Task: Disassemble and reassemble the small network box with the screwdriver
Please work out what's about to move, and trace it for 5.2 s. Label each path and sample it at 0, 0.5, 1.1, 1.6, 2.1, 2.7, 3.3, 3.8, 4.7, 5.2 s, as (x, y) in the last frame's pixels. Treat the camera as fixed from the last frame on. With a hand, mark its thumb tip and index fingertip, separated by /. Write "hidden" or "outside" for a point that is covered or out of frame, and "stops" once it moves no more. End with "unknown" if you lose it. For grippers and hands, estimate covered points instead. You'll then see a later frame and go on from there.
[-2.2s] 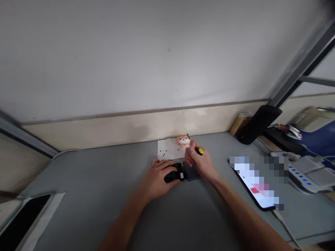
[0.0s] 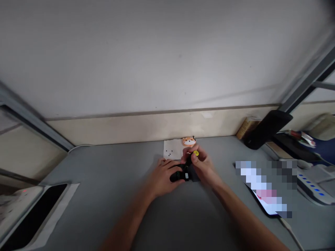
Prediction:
black and yellow screwdriver: (193, 157) (192, 157) (203, 154) (197, 155) (199, 156) (203, 155) (204, 154) (200, 156) (194, 154) (192, 151)
left hand: (183, 180)/(183, 173) (182, 180)/(183, 173) (182, 180)/(183, 173) (183, 180)/(182, 173) (182, 179)/(181, 171) (181, 171)/(182, 172) (183, 171)/(183, 173) (184, 180)/(185, 164) (182, 178)/(184, 169) (183, 178)/(183, 170)
right hand: (193, 155)/(190, 156) (195, 150)/(192, 153) (197, 145)/(200, 154) (204, 143)/(193, 155) (205, 143)/(195, 155) (212, 139)/(202, 151) (213, 139)/(203, 152) (207, 140)/(197, 153) (201, 140)/(188, 147) (194, 141)/(191, 151)

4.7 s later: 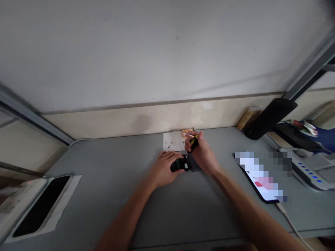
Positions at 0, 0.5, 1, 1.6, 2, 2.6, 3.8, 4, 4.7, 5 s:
right hand: (201, 130)/(187, 138) (194, 131)/(190, 142) (189, 137)/(194, 141) (192, 135)/(196, 143) (191, 136)/(195, 142) (193, 136)/(195, 141) (195, 132)/(194, 140) (196, 132)/(193, 140) (192, 135)/(196, 140) (201, 127)/(189, 134)

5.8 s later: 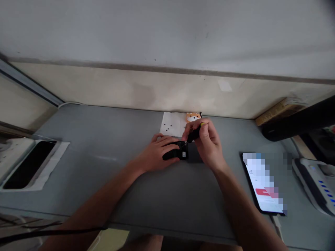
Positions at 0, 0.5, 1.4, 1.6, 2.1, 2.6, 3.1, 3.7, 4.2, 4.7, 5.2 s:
black and yellow screwdriver: (195, 134) (202, 131) (197, 131) (198, 135) (196, 137) (194, 134) (201, 130) (201, 131) (205, 133) (205, 133) (210, 126)
right hand: (203, 125)/(195, 131) (216, 120)/(197, 123) (207, 120)/(198, 128) (199, 125)/(202, 130) (198, 128)/(198, 134) (206, 121)/(194, 131) (215, 117)/(199, 123) (210, 120)/(201, 128) (209, 119)/(204, 128) (209, 119)/(203, 130) (217, 113)/(213, 118)

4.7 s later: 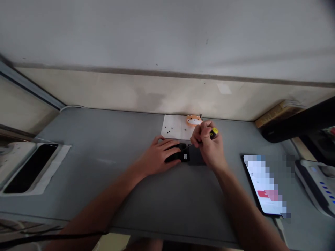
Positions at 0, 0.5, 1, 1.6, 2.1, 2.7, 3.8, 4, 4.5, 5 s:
black and yellow screwdriver: (207, 136) (211, 129) (217, 128) (213, 126) (211, 126) (199, 130) (192, 133) (191, 134) (189, 135) (181, 137)
dark gray network box cover: (200, 155) (200, 155) (207, 153) stops
tiny black screw: (185, 130) (185, 130) (185, 130) (188, 129) (187, 129) (169, 140) (166, 145) (165, 145) hidden hidden
left hand: (180, 158)/(181, 153) (180, 159)/(179, 153) (170, 145)/(172, 146) (159, 133)/(164, 136) (164, 137)/(167, 137) (167, 139)/(168, 141) (158, 137)/(163, 138) (160, 141)/(166, 143) (161, 143)/(167, 145) (161, 144)/(168, 146)
right hand: (210, 122)/(204, 132) (217, 116)/(214, 121) (228, 118)/(224, 125) (223, 116)/(219, 123) (221, 116)/(218, 123) (208, 120)/(203, 126) (197, 123)/(196, 127) (195, 124)/(194, 128) (193, 126)/(192, 130) (178, 132)/(178, 131)

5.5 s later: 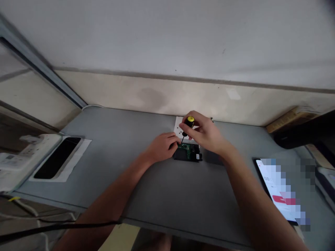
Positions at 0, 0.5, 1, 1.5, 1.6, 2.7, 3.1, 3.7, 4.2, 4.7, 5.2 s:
black and yellow screwdriver: (187, 128) (192, 123) (194, 125) (198, 125) (198, 126) (198, 124) (193, 124) (194, 124) (193, 124) (232, 155) (220, 156)
dark gray network box cover: (217, 154) (217, 154) (217, 154) (217, 154) (217, 154) (217, 154) (217, 154) (217, 154) (217, 154) (220, 155) (209, 157)
left hand: (175, 142)/(181, 145) (175, 143)/(180, 145) (175, 143)/(181, 145) (176, 143)/(180, 145) (175, 143)/(180, 146) (176, 142)/(181, 145) (176, 142)/(181, 145) (176, 142)/(181, 144) (173, 143)/(181, 144) (179, 161)/(186, 144) (178, 162)/(185, 140)
right hand: (181, 124)/(184, 128) (187, 112)/(190, 120) (188, 115)/(194, 123) (195, 110)/(199, 123) (194, 110)/(198, 123) (193, 110)/(200, 118) (199, 108)/(195, 117) (200, 109)/(196, 119) (193, 108)/(184, 116) (222, 166)/(216, 146) (211, 167)/(202, 149)

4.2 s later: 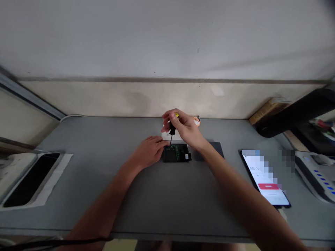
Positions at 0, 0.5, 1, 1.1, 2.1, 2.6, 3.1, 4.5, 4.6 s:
black and yellow screwdriver: (173, 126) (218, 151) (207, 153) (201, 155) (194, 151) (194, 150) (205, 148) (195, 133) (194, 133)
dark gray network box cover: (209, 151) (207, 153) (196, 156) (192, 156) (186, 152) (186, 152) (194, 151) (182, 150) (181, 150)
left hand: (160, 146)/(170, 146) (168, 164)/(173, 146) (168, 165)/(173, 142) (170, 165)/(175, 141) (172, 164)/(175, 137) (174, 163)/(177, 138) (174, 164)/(178, 140) (170, 148)/(172, 148) (170, 150)/(172, 147)
right hand: (170, 111)/(164, 119) (210, 163)/(202, 144) (198, 165)/(190, 149) (196, 166)/(186, 150) (188, 161)/(183, 150) (188, 161)/(183, 149) (197, 159)/(193, 149) (197, 129)/(192, 131) (196, 130)/(192, 131)

